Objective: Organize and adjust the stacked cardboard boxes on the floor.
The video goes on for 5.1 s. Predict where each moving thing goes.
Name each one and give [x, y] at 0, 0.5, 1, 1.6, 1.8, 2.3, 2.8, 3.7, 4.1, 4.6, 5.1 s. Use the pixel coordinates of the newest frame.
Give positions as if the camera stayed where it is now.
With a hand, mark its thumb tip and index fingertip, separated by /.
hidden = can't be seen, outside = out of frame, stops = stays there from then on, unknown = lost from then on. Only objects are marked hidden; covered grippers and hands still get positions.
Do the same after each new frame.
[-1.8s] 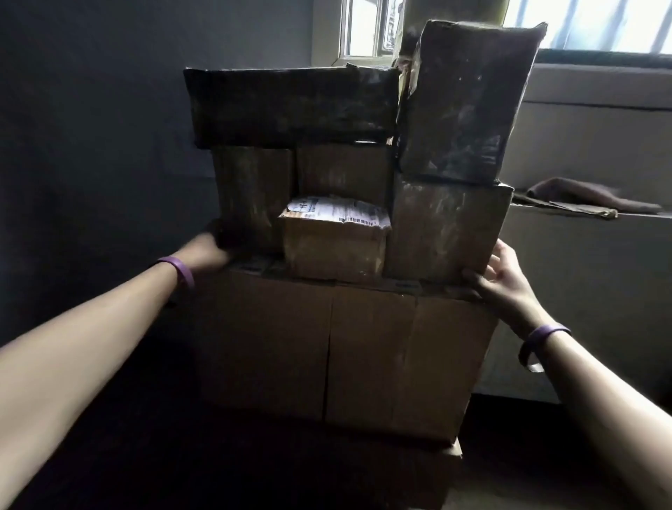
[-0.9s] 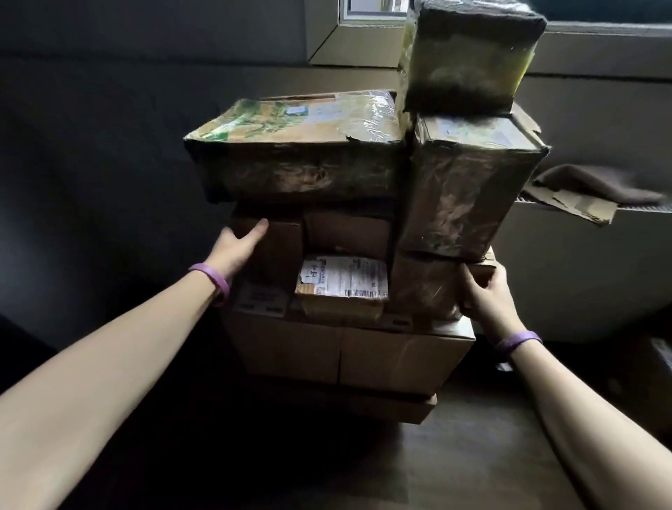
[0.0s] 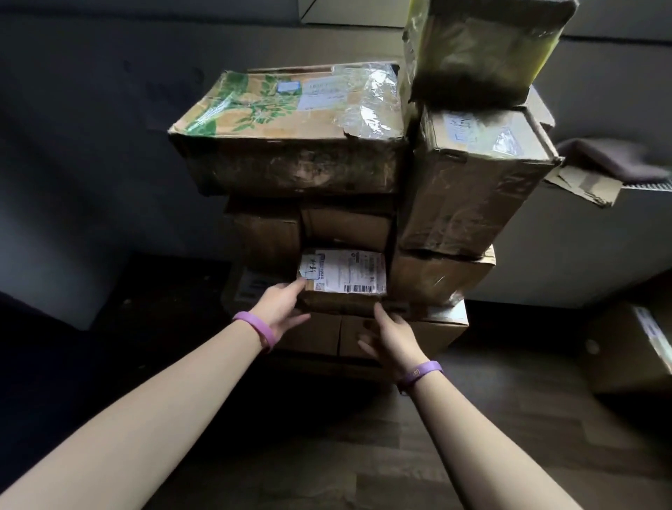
left hand: [304, 279]/[307, 285] [305, 275]/[309, 276] [312, 247]/[296, 248] [360, 170]/[355, 108] [365, 172]/[362, 111] [337, 148]/[361, 108] [348, 149]/[365, 109] [355, 156]/[364, 111] [399, 100]/[383, 79] [460, 95]/[390, 48] [449, 121]/[414, 76]
right hand: [371, 304]/[370, 309] [365, 304]/[355, 299] [417, 269]/[429, 274] [457, 255]/[500, 218] [454, 247]/[477, 214] [475, 247]/[470, 225] [475, 248]/[470, 219] [479, 248]/[479, 204] [548, 158]/[547, 150] [498, 112]/[540, 80] [478, 117]/[494, 86]

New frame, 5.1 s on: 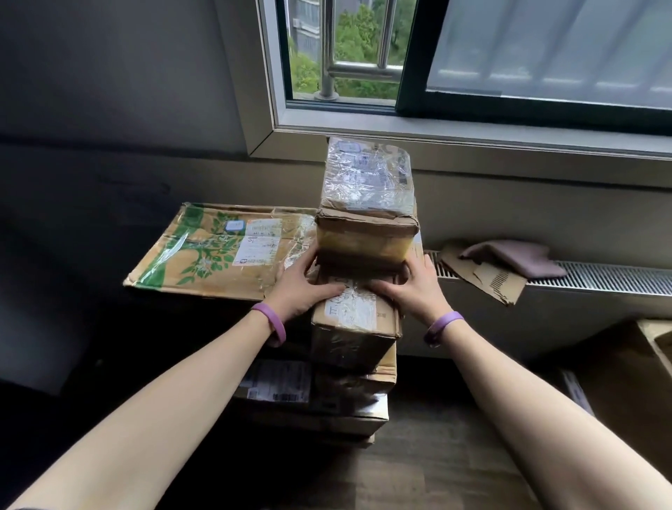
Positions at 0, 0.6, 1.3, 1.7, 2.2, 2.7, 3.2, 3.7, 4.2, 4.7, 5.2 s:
left hand: [343, 285]/[322, 239] [319, 263]/[306, 237] [274, 295]/[280, 248] [268, 302]/[282, 251] [277, 306]/[271, 247] [283, 324]/[270, 275] [285, 300]/[281, 275] [286, 321]/[276, 280] [293, 407]/[295, 360] [278, 393]/[295, 363] [279, 392]/[296, 362]
right hand: [366, 280]/[383, 250] [374, 278]/[409, 243] [376, 276]/[413, 246] [372, 274]/[412, 246] [375, 270]/[423, 252] [370, 383]/[381, 337] [376, 355]/[368, 337] [362, 359]/[380, 326] [363, 358]/[388, 318] [355, 350]/[372, 323] [350, 346]/[366, 318]

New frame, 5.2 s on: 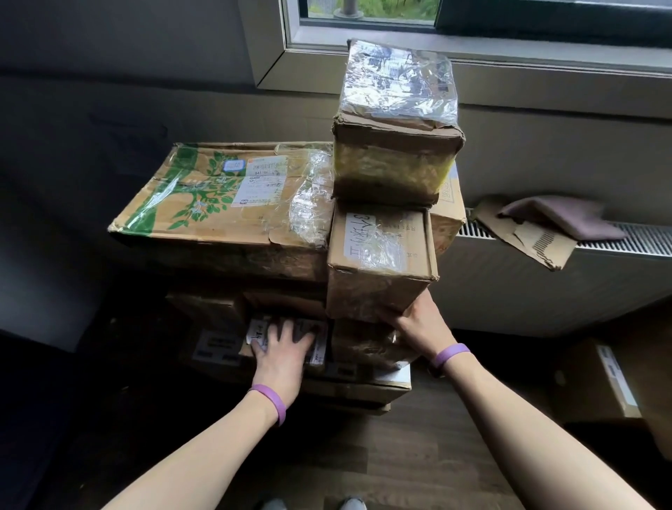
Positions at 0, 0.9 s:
left hand: [291, 357]/[310, 326] [296, 256]/[300, 208]
right hand: [374, 309]/[391, 278] [386, 312]/[388, 302]

